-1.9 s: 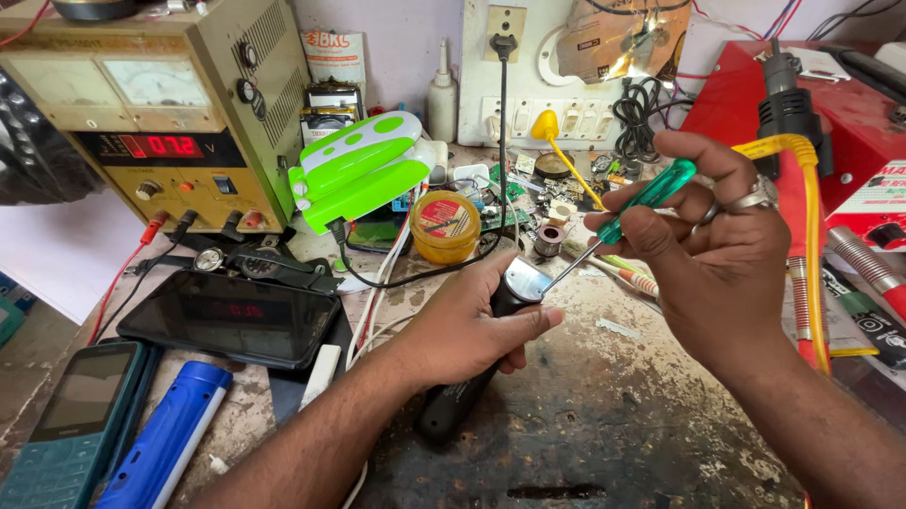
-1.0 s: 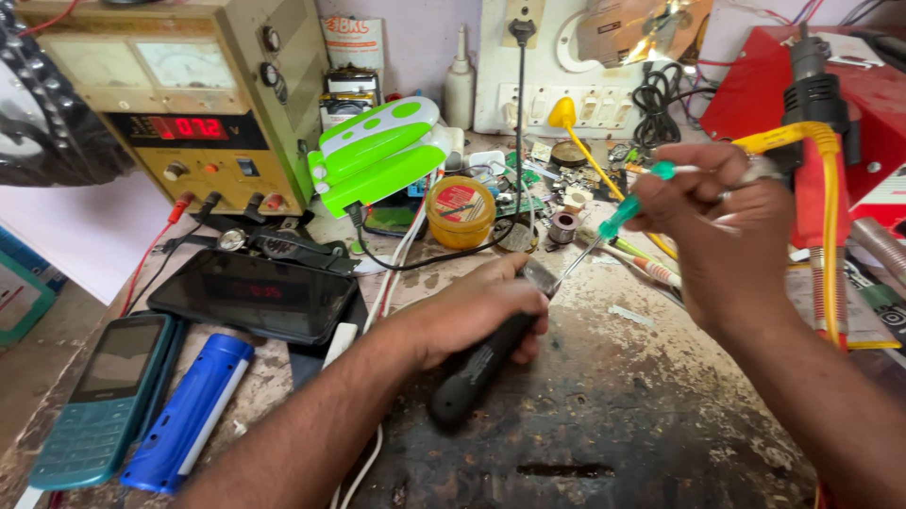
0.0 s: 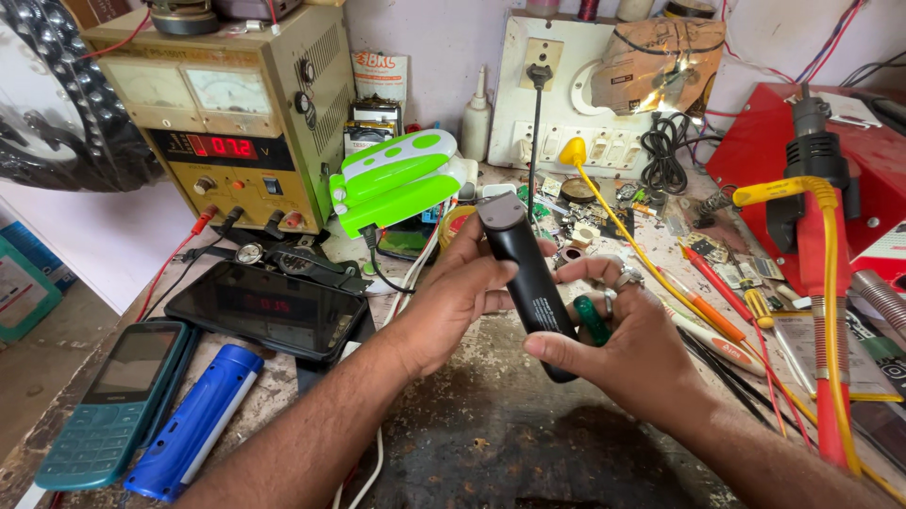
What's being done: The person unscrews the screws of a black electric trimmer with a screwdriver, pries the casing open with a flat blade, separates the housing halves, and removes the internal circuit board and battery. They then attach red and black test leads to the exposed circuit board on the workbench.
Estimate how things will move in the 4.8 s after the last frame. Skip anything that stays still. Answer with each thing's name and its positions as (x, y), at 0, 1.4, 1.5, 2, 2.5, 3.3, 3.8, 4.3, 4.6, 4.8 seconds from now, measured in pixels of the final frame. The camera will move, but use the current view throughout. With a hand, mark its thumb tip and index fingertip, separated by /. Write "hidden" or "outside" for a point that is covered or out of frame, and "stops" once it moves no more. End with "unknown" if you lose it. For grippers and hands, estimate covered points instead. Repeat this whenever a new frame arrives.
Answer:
black electric trimmer: (531, 288) (562, 252) (562, 251) (556, 252) (559, 246) (551, 254) (563, 249) (562, 248) (559, 247) (547, 255)
green-handled screwdriver: (593, 322) (600, 305) (600, 304) (592, 297) (609, 290) (589, 291) (599, 289) (611, 312) (598, 287) (585, 292)
silver trimmer blade plate: (501, 212) (575, 156) (574, 155) (562, 157) (558, 159) (552, 162) (563, 150) (558, 144) (556, 145) (547, 159)
left hand: (507, 266)/(521, 215) (536, 267)/(544, 219) (534, 266)/(543, 222) (528, 268)/(538, 218) (540, 273)/(543, 210) (546, 277)/(549, 233) (551, 296)/(543, 213) (548, 297)/(546, 207) (543, 295)/(542, 207) (544, 281)/(551, 226)
right hand: (532, 345)/(564, 280) (588, 300)/(560, 266) (587, 300)/(560, 265) (576, 305)/(555, 264) (573, 302)/(571, 241) (578, 310)/(561, 271) (594, 296)/(573, 247) (596, 290)/(574, 240) (589, 294)/(570, 239) (576, 310)/(562, 248)

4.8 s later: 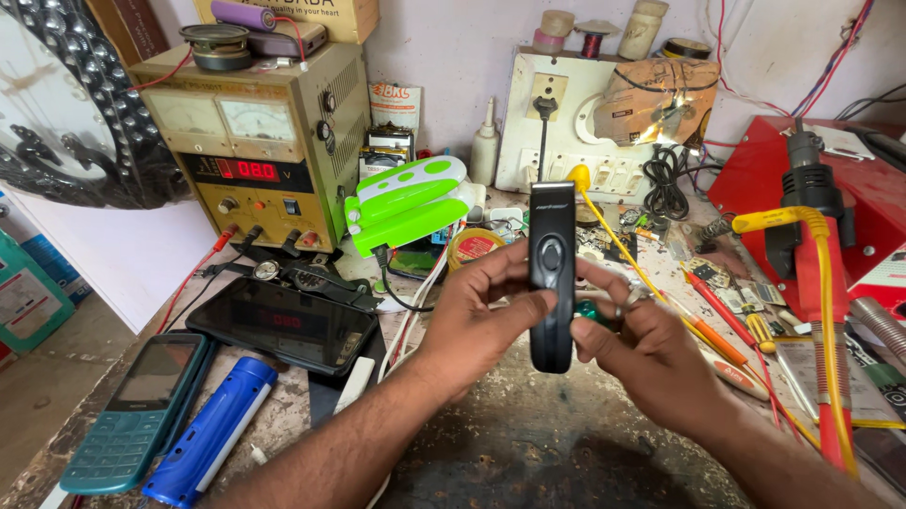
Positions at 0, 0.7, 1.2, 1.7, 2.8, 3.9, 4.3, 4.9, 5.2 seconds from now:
black electric trimmer: (552, 277) (512, 333) (522, 372) (510, 390) (503, 391) (504, 394) (503, 398) (515, 383) (508, 383)
green-handled screwdriver: (589, 314) (654, 282) (678, 275) (641, 282) (625, 285) (626, 282) (624, 282) (621, 270) (623, 271)
silver trimmer blade plate: (552, 185) (542, 252) (566, 308) (560, 321) (554, 326) (552, 326) (555, 330) (545, 309) (546, 311)
left hand: (549, 303)/(556, 249) (524, 283)/(538, 275) (560, 344)/(575, 309) (576, 358)/(564, 343) (575, 358)/(560, 351) (583, 362)/(561, 326) (559, 359)/(568, 323) (516, 349)/(554, 292) (524, 338)/(556, 296)
right hand: (580, 332)/(567, 271) (668, 259)/(662, 218) (717, 257)/(744, 200) (664, 263)/(681, 215) (664, 256)/(661, 236) (681, 257)/(668, 218) (678, 250)/(662, 216) (653, 262)/(658, 211) (661, 258)/(656, 240)

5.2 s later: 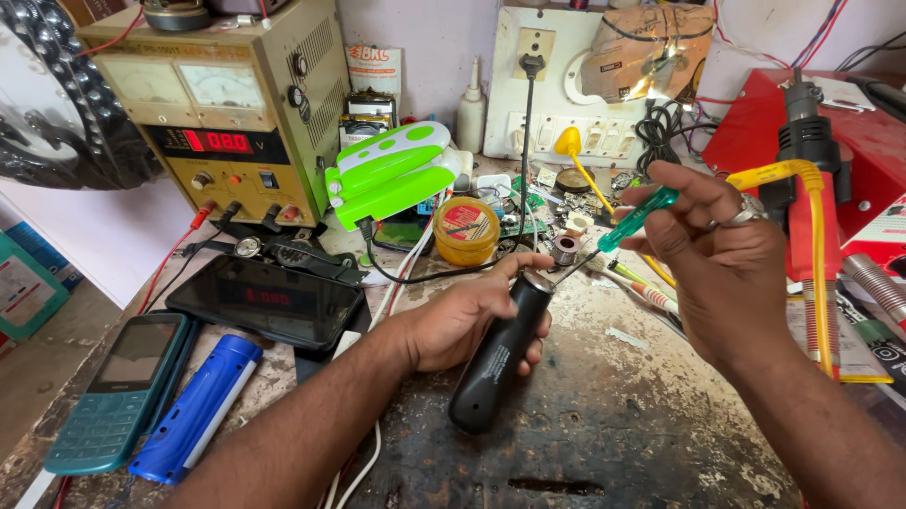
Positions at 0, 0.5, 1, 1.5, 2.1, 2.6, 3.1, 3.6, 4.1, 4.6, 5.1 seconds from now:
black electric trimmer: (501, 352) (492, 358) (490, 357) (494, 356) (504, 317) (501, 322) (490, 328) (493, 349) (497, 355) (504, 361) (503, 370)
green-handled screwdriver: (614, 236) (621, 247) (616, 241) (630, 238) (618, 248) (620, 241) (624, 243) (642, 238) (679, 221) (643, 236) (629, 246)
silver trimmer blade plate: (538, 280) (543, 289) (542, 287) (536, 283) (517, 238) (523, 244) (523, 255) (536, 277) (552, 287) (567, 299) (567, 311)
left hand: (516, 308)/(549, 264) (549, 305)/(564, 286) (547, 304)/(559, 295) (549, 295)/(550, 285) (488, 245)/(532, 230) (495, 298)/(538, 224) (518, 256)/(538, 243) (532, 314)/(541, 264) (576, 327)/(562, 312) (589, 338)/(571, 318) (589, 342)/(573, 330)
right hand: (654, 222)/(648, 203) (669, 218)/(663, 183) (638, 227)/(651, 169) (637, 226)/(657, 172) (619, 241)/(635, 206) (607, 250)/(609, 229) (604, 253)/(602, 248) (619, 240)/(612, 245) (673, 222)/(639, 202) (624, 249)/(699, 149) (660, 213)/(672, 173)

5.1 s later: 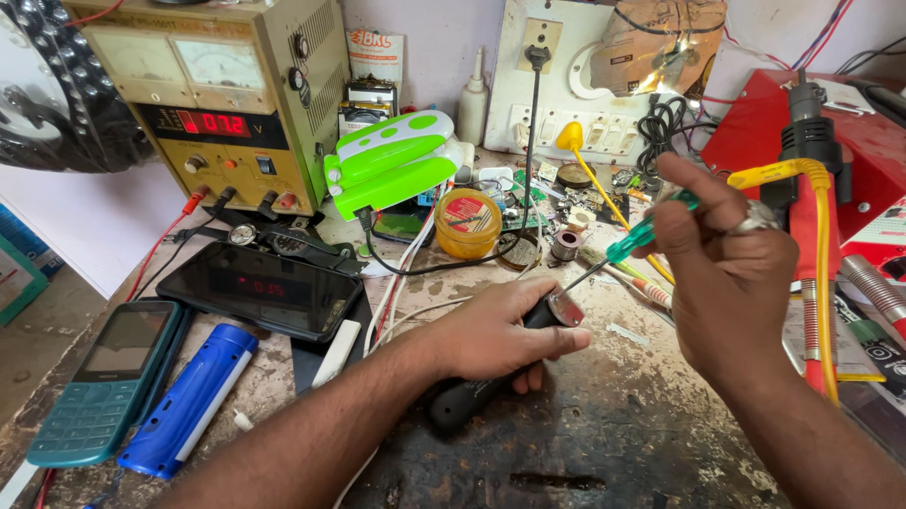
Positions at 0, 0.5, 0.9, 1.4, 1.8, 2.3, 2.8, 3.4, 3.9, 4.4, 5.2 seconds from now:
green-handled screwdriver: (628, 243) (626, 247) (623, 251) (617, 255) (605, 258) (610, 236) (613, 237) (614, 233) (618, 241) (610, 227) (668, 216)
left hand: (587, 338)/(570, 326) (580, 342)/(562, 338) (579, 343)/(565, 331) (579, 358)/(563, 341) (577, 355)/(563, 338) (576, 351)/(566, 331) (583, 338)/(570, 305) (591, 319)/(574, 309) (588, 322)/(569, 320) (589, 316)/(569, 320) (592, 324)/(576, 313)
right hand: (661, 210)/(673, 170) (665, 216)/(689, 212) (669, 208)/(660, 204) (714, 180)/(669, 206) (706, 162)/(663, 220) (657, 208)/(639, 171) (661, 205)/(645, 171) (668, 197)/(652, 166) (668, 205)/(657, 169) (666, 199)/(655, 171) (687, 190)/(676, 150)

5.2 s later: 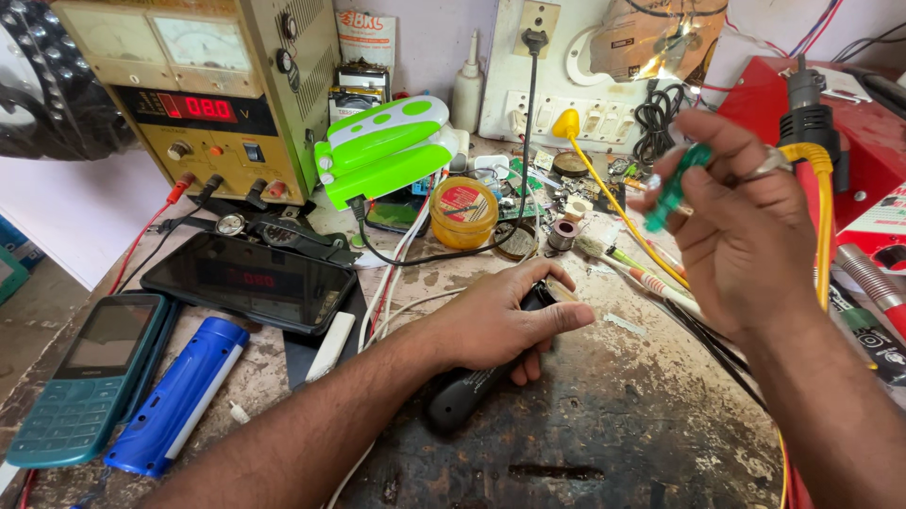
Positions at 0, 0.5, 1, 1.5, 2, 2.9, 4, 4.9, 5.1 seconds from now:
black electric trimmer: (490, 362) (490, 360) (488, 362) (475, 358) (465, 323) (505, 298) (483, 312) (484, 316) (490, 322)
green-handled screwdriver: (665, 205) (615, 283) (636, 268) (633, 273) (600, 311) (652, 246) (679, 229) (650, 247) (653, 256)
silver trimmer blade plate: (559, 291) (569, 292) (577, 293) hidden hidden (597, 304) stops
left hand: (588, 314)/(571, 304) (592, 315)/(609, 271) (573, 337)/(562, 300) (561, 326)/(547, 297) (519, 287)/(524, 251) (546, 256)/(544, 225) (536, 253)/(526, 244) (527, 256)/(523, 236) (535, 259)/(531, 247)
right hand: (685, 179)/(674, 139) (569, 321)/(536, 276) (583, 324)/(568, 277) (590, 332)/(578, 285) (562, 340)/(551, 309) (579, 250)/(574, 241) (648, 241)/(640, 211) (657, 290)/(643, 287) (657, 293)/(645, 278)

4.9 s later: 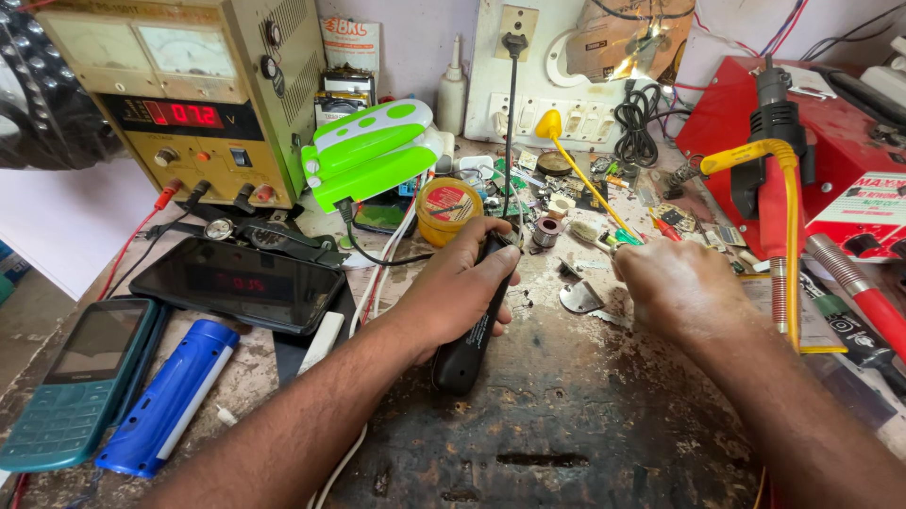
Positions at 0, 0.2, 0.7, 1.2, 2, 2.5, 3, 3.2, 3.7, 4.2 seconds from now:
black electric trimmer: (474, 314) (480, 320) (479, 306) (471, 301) (480, 309) (493, 311) (505, 308) (509, 310) (534, 261) (532, 263)
flat metal tweezers: hidden (635, 282) (611, 224) (597, 224) (644, 190) (655, 195) (704, 206) (697, 207) (719, 188) (721, 192)
left hand: (514, 254)/(510, 235) (522, 257)/(519, 246) (491, 242)/(509, 220) (486, 236)/(493, 213) (496, 251)/(501, 226) (496, 246)/(519, 220) (510, 226)/(541, 219) (521, 242)/(539, 228) (578, 292)/(584, 226) (583, 330)/(563, 233)
right hand: (642, 285)/(630, 282) (642, 287)/(631, 273) (616, 210)/(629, 221) (593, 224)/(585, 228) (641, 183)/(639, 179) (623, 206)/(661, 179) (663, 213)/(644, 210) (668, 217)/(646, 205) (670, 201)/(689, 178) (663, 213)/(670, 190)

